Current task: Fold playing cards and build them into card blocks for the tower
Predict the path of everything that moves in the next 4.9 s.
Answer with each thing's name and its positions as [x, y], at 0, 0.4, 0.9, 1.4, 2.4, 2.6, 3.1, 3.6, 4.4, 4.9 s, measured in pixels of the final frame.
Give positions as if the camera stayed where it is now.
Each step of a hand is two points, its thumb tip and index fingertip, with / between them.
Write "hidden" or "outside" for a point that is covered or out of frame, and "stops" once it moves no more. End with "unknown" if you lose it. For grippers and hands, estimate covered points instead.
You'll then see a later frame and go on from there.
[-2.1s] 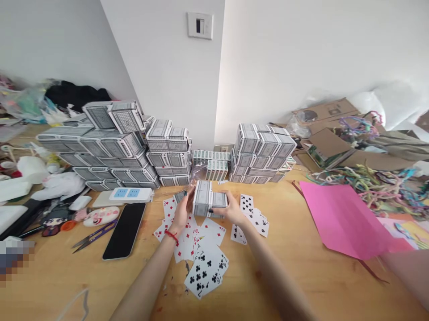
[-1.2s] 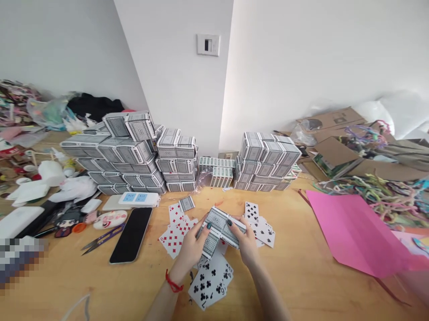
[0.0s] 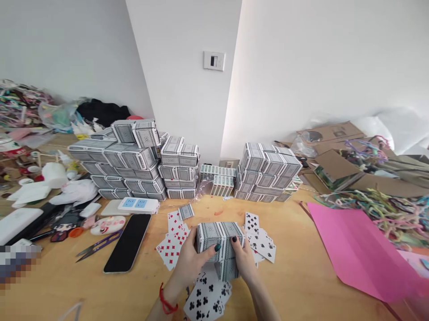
L-shaped block of folded cards: [221, 245] [212, 238] [217, 243] [215, 244] [222, 242] [222, 242] [215, 244] [215, 245] [211, 246] [209, 247]
left hand: [215, 242]/[210, 226] [191, 236]/[193, 229] [208, 214]/[204, 240] [206, 216]/[203, 239] [226, 203]/[217, 219] [230, 211]/[221, 225] [210, 199]/[207, 215] [208, 226]/[209, 221] [190, 231]/[191, 218] [205, 228]/[209, 220]
right hand: [232, 235]/[232, 224] [221, 257]/[221, 245] [237, 217]/[240, 240] [222, 212]/[229, 230] [195, 261]/[209, 272] [214, 254]/[227, 271] [230, 227]/[238, 243] [226, 233]/[224, 235] [236, 233]/[233, 230] [219, 220]/[214, 224]

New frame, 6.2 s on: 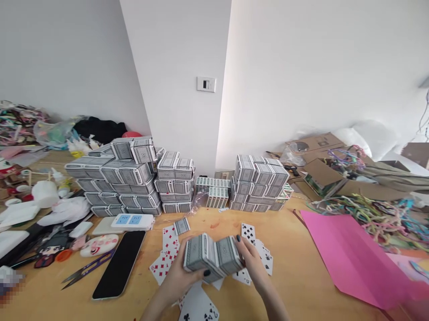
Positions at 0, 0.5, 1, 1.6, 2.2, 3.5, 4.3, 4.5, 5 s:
L-shaped block of folded cards: [212, 255] [244, 214] [240, 211] [240, 211] [240, 211] [237, 206] [262, 209] stops
loose face-up playing cards: [199, 294] [199, 294] [199, 294] [201, 270] [212, 273] [211, 263] [214, 261] [214, 261] [213, 255]
left hand: [205, 270]/[199, 237] [204, 257]/[204, 245] unknown
right hand: [237, 240]/[230, 243] [255, 219]/[257, 206] [260, 221]/[261, 210] [238, 259]/[237, 240] [215, 310]/[219, 262] [237, 211]/[249, 205] [262, 213]/[274, 212] [263, 214]/[276, 211] [222, 284]/[223, 251]

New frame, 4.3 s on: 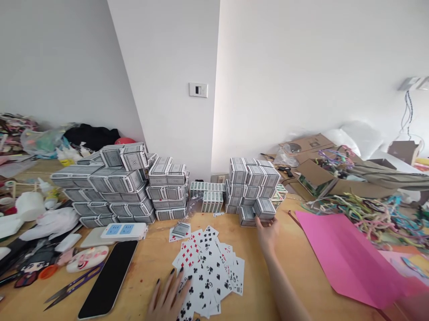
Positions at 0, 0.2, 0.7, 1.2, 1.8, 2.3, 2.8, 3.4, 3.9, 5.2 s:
loose face-up playing cards: [208, 269] [208, 269] [208, 263] [211, 253] [216, 267] stops
six of spades card: hidden hidden hidden hidden [220, 235] [221, 238] [232, 227] [222, 232] [224, 238] [221, 233]
left hand: [188, 313]/[192, 282] [188, 313]/[192, 283] [202, 294]/[201, 261] [199, 251]/[200, 233] [210, 259]/[205, 231] [208, 254]/[203, 229] [209, 257]/[205, 230] [211, 253]/[203, 227] [210, 253]/[205, 227] [212, 250]/[207, 227]
right hand: [257, 216]/[269, 215] [258, 217]/[271, 213] [217, 293]/[219, 257] [227, 237]/[227, 227] [225, 236]/[217, 235] [225, 238]/[222, 238] [239, 233]/[239, 233] [227, 236]/[226, 238] [231, 236]/[234, 231] [229, 240]/[227, 227]

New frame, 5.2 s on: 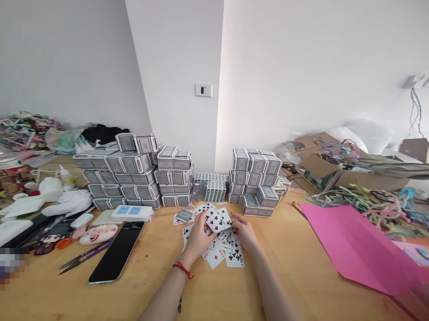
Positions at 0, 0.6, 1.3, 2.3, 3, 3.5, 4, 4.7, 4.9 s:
six of spades card: [223, 218] [232, 209] [218, 215] [215, 222] [216, 223] [216, 222] [215, 227] [215, 224] [216, 223]
left hand: [214, 233]/[209, 211] [213, 232]/[208, 210] [215, 231]/[211, 211] [208, 221]/[207, 225] [210, 222]/[207, 228] [208, 221]/[209, 224] [209, 222]/[209, 226] [206, 220]/[209, 220] [207, 221]/[210, 221]
right hand: [231, 224]/[230, 214] [232, 215]/[232, 217] [221, 220]/[225, 217] [221, 219]/[220, 220] [223, 218]/[222, 220] [221, 219]/[219, 221] [221, 221]/[220, 222] stops

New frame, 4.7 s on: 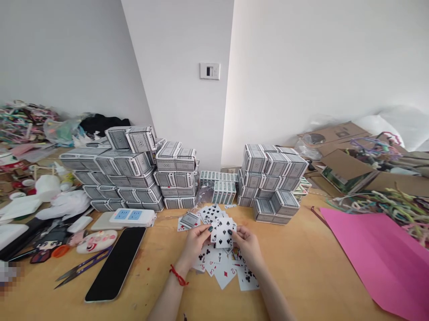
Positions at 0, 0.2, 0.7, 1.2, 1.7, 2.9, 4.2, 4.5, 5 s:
clubs playing card: [218, 233] [219, 232] [221, 234] [222, 233] [224, 234] stops
left hand: [214, 230]/[217, 228] [216, 232]/[219, 229] [218, 233]/[223, 227] [221, 233]/[226, 229] [222, 233]/[227, 236] [224, 234]/[227, 235] [221, 231]/[220, 239] [218, 230]/[216, 239] [216, 226]/[219, 232]
right hand: [231, 231]/[231, 234] [232, 231]/[230, 233] [231, 230]/[232, 232] [232, 231]/[234, 235] [234, 233]/[239, 237] [233, 235]/[231, 230] [231, 234]/[230, 235] [228, 235]/[229, 241] [228, 235]/[230, 241]

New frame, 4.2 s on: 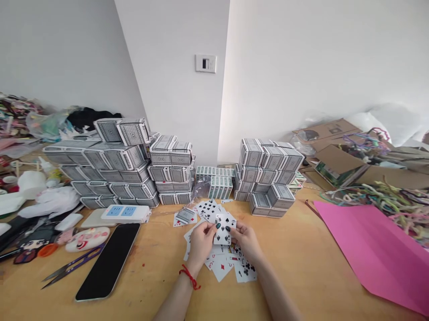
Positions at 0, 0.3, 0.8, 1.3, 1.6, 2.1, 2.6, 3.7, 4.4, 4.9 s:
left hand: [218, 225]/[216, 233] [214, 224]/[212, 233] [213, 220]/[216, 227] [215, 224]/[214, 233] [217, 225]/[214, 235] [217, 224]/[212, 237] [220, 226]/[217, 238] [217, 225]/[215, 235] [220, 228]/[213, 241] [221, 231]/[226, 229]

